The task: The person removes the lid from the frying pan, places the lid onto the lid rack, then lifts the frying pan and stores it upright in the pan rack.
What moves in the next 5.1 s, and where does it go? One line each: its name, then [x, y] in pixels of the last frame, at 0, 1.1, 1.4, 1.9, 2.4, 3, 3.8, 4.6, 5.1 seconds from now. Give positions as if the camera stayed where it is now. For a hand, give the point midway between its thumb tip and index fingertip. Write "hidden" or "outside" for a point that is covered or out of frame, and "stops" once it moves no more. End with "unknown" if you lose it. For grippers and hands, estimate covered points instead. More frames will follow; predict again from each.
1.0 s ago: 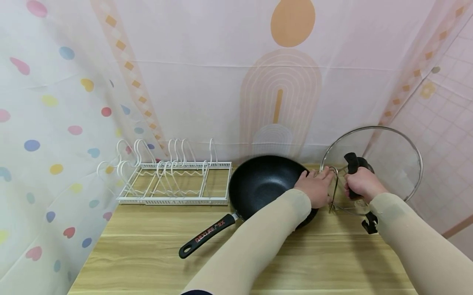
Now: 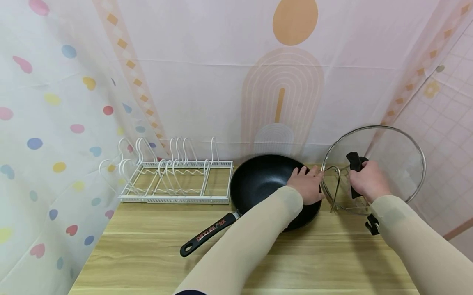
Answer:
left hand: [313, 183] [294, 182] unknown
right hand: [346, 168] [334, 165] [328, 166] [318, 171] [311, 174] [302, 184] [294, 194] [285, 206] [283, 212]

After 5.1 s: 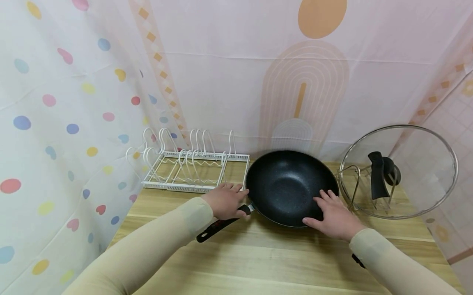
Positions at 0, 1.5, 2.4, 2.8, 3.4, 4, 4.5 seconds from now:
left hand: [237, 202] [239, 201] [237, 211] [239, 212] [242, 214] [239, 220] [240, 219]

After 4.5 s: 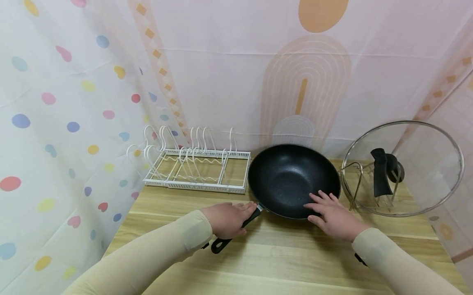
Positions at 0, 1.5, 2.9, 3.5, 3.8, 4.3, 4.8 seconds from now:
left hand: [241, 217] [249, 221] [257, 228] [261, 231] unknown

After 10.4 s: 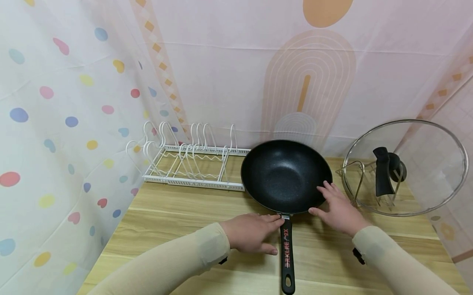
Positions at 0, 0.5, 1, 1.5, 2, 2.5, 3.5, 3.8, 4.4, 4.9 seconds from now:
left hand: [270, 234] [268, 232] [267, 230] [268, 227] [271, 226] [273, 228] [275, 228] [274, 227] [277, 225] [280, 224]
right hand: [301, 197] [307, 195] [311, 199] [301, 206] [287, 224] [275, 234] [272, 241] [271, 242] [268, 246] [264, 247]

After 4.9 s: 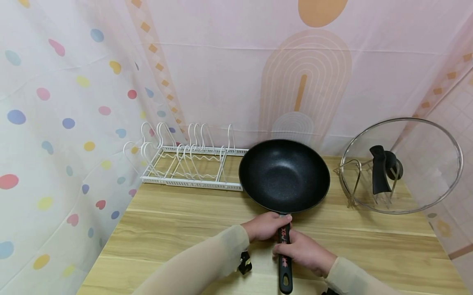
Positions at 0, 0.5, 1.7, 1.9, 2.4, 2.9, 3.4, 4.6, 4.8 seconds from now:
right hand: [263, 247] [262, 242] [263, 235] [263, 235] [261, 236] [260, 240] [257, 244] stops

